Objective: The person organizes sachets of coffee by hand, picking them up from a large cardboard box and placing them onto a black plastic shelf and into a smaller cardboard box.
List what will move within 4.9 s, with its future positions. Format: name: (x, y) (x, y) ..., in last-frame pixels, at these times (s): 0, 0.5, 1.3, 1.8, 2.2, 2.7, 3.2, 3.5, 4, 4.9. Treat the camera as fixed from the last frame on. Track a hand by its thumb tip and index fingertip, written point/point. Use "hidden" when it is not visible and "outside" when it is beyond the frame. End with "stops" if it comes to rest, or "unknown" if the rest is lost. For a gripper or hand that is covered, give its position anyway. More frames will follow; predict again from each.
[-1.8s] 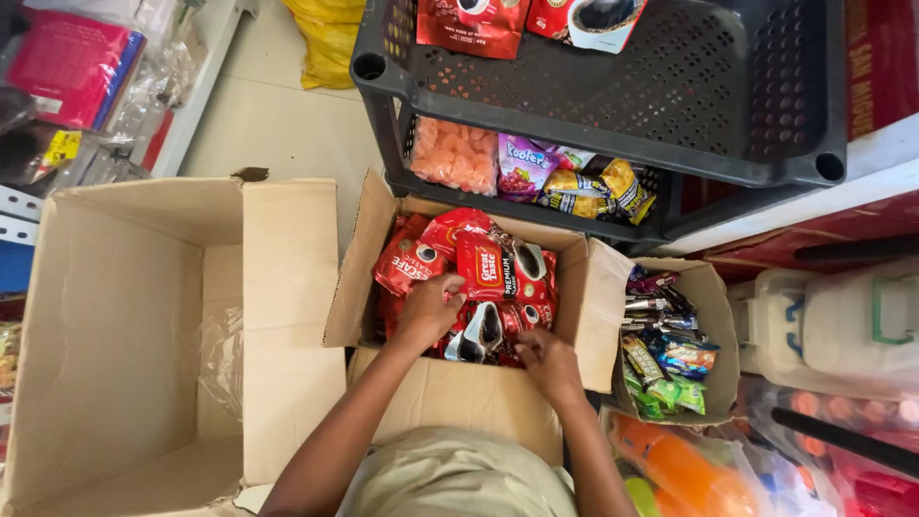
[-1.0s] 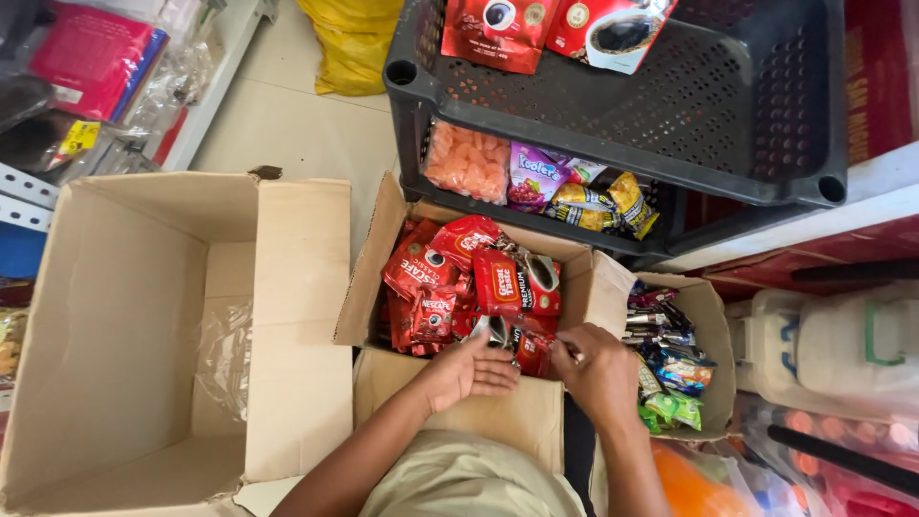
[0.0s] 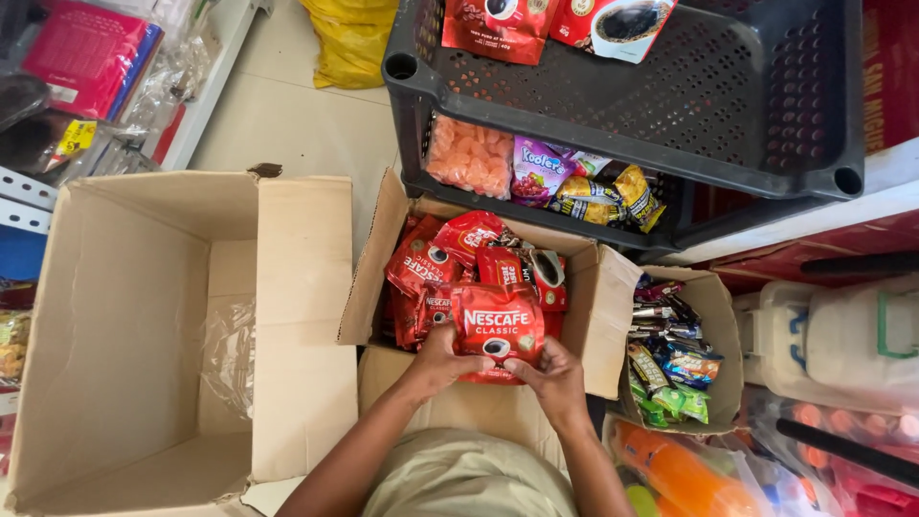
red Nescafe Classic coffee pouch: (497, 333) (507, 356) (513, 364) (534, 335) (514, 318) (518, 341) (523, 339) (517, 322) (506, 296) outside
left hand: (491, 361)/(492, 326) (503, 379)/(504, 361) (497, 316)/(504, 324) (532, 363)/(531, 342) (512, 362)/(513, 344) (508, 352)/(512, 334) (492, 316)/(502, 319) (507, 355)/(509, 327) (483, 295)/(491, 297) outside
right hand: (510, 363)/(515, 350) (537, 338)/(541, 329) (568, 325)/(562, 324) (571, 335)/(572, 340) (521, 357)/(523, 345) (529, 348)/(533, 329) (534, 343)/(537, 325) (535, 331)/(534, 318) (541, 307)/(532, 304) outside

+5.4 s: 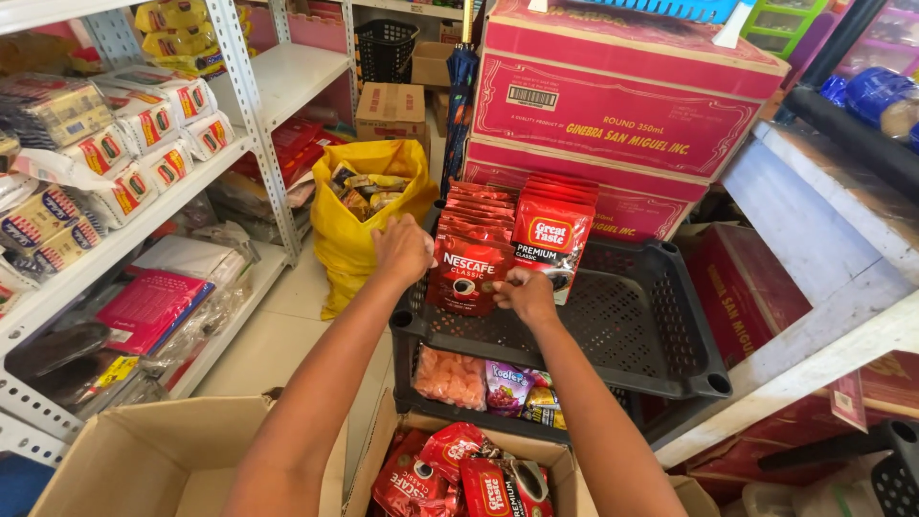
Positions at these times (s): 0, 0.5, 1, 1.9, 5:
left hand: (434, 266)/(429, 259) (433, 270)/(427, 260) (438, 258)/(427, 246) outside unknown
right hand: (496, 282)/(499, 285) (491, 293)/(502, 291) (532, 289)/(533, 286) outside/(504, 490) unknown

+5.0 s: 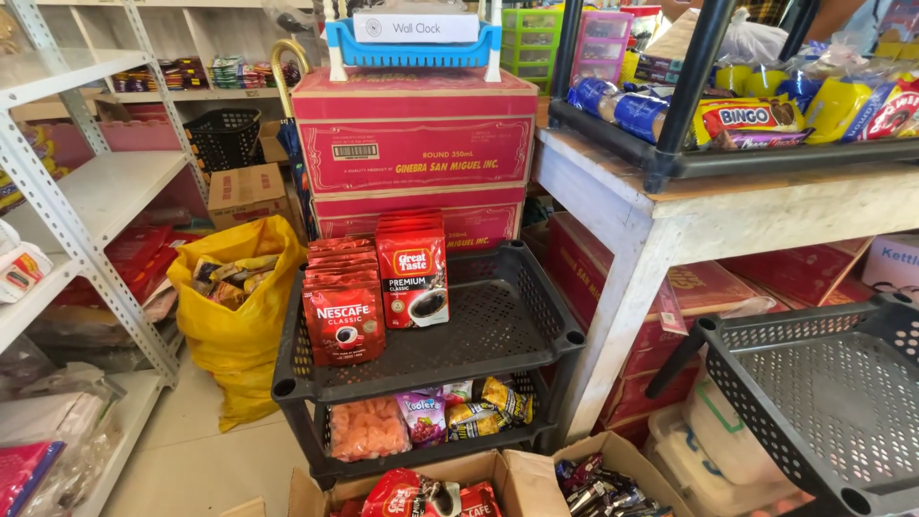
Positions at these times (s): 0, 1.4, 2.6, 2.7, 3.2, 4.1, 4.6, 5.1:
red Great Taste Premium coffee pouch: hidden outside (443, 312) (439, 293) (427, 278) (424, 283) stops

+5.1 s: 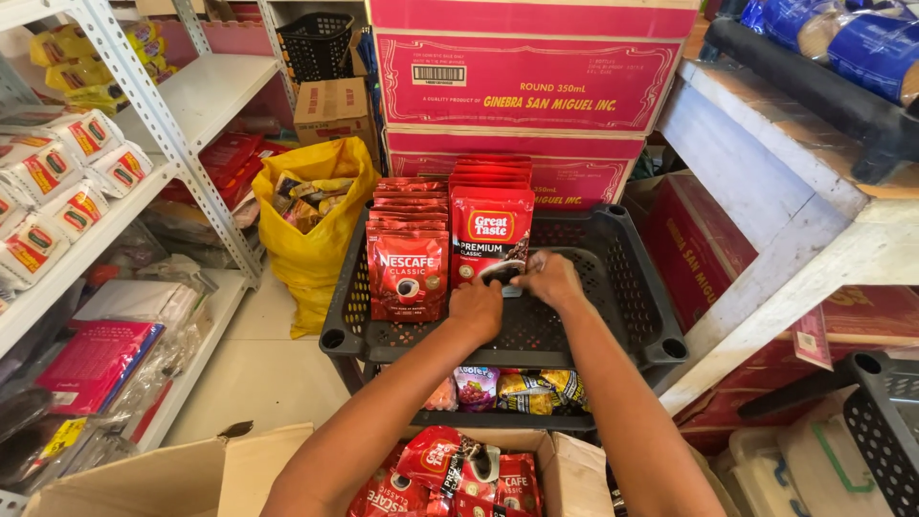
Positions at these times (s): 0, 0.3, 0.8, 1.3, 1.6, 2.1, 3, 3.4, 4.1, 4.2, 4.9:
red Great Taste Premium coffee pouch: outside outside outside outside outside outside outside outside (473, 488) (485, 497) outside
left hand: (490, 309)/(489, 291) (489, 309)/(488, 296) (489, 306)/(488, 296) (486, 308)/(486, 305) (483, 305)/(483, 299) (430, 468)/(436, 454) (470, 494)/(455, 474) outside (434, 506)/(441, 496) outside/(450, 509) outside/(467, 510)
right hand: (516, 277)/(528, 271) (514, 291)/(528, 286) (513, 291)/(529, 286) (524, 288)/(538, 283) (550, 265)/(553, 265) (523, 444)/(520, 442) outside outside (500, 514)/(485, 514) (508, 504)/(505, 493) (500, 507)/(500, 503)

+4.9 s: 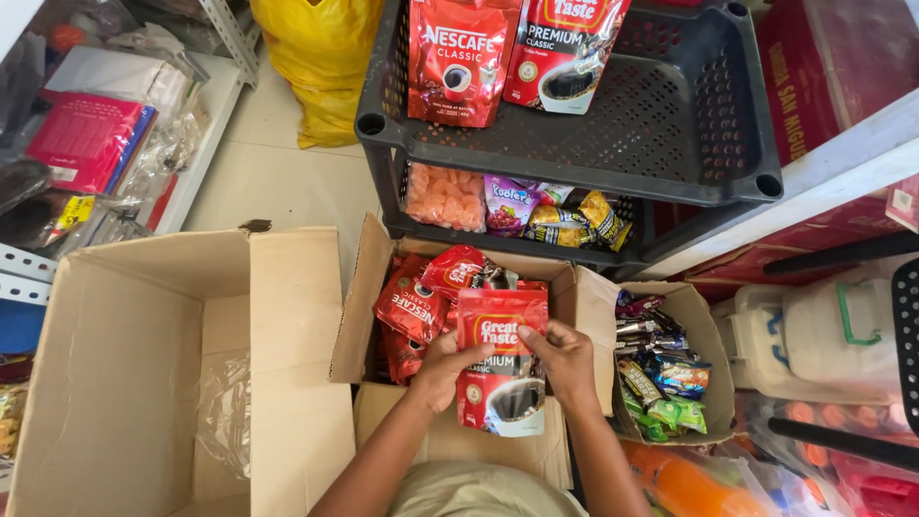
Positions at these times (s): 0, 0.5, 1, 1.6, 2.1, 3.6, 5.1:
red Great Taste Premium coffee pouch: (501, 360) (508, 359) (498, 311) (491, 310) (503, 317) (584, 53) (566, 55)
left hand: (489, 346)/(491, 331) (504, 367)/(504, 339) (495, 356)/(488, 326) (490, 350)/(487, 327) (483, 332)/(485, 317) (540, 52)/(535, 60) (512, 50)/(513, 52)
right hand: (525, 331)/(523, 328) (526, 319)/(524, 312) (509, 349)/(511, 332) (507, 362)/(510, 337) (532, 327)/(535, 320) (617, 77)/(617, 81) (596, 84)/(598, 91)

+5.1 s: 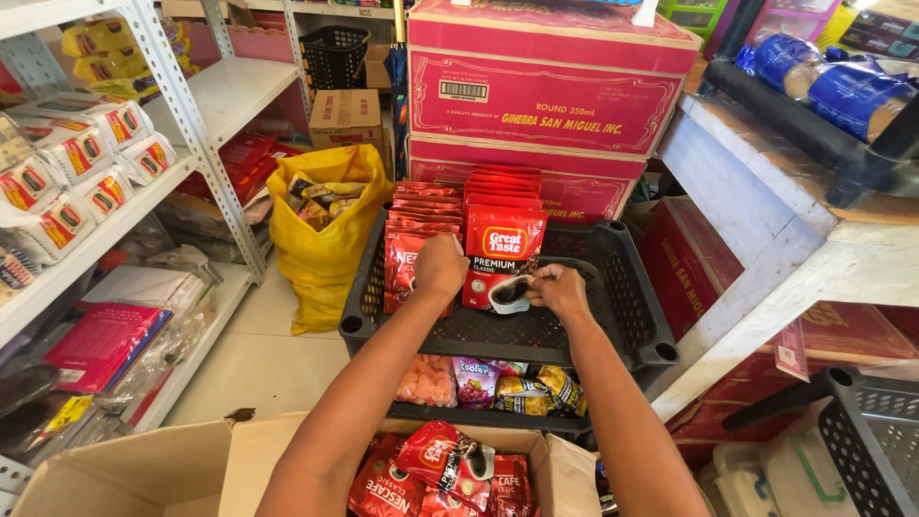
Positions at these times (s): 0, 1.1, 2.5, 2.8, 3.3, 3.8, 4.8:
red Great Taste Premium coffee pouch: (501, 260) (501, 257) (492, 279) stops
red Great Taste Premium coffee pouch: outside outside outside outside outside (441, 446) (479, 476)
left hand: (458, 261)/(459, 262) (491, 310)/(509, 302) outside/(424, 511) outside outside (430, 483)/(425, 466) outside
right hand: (529, 277)/(532, 281) (535, 279)/(539, 280) outside outside (523, 512)/(529, 497) (540, 495)/(528, 489) (504, 509)/(509, 491)

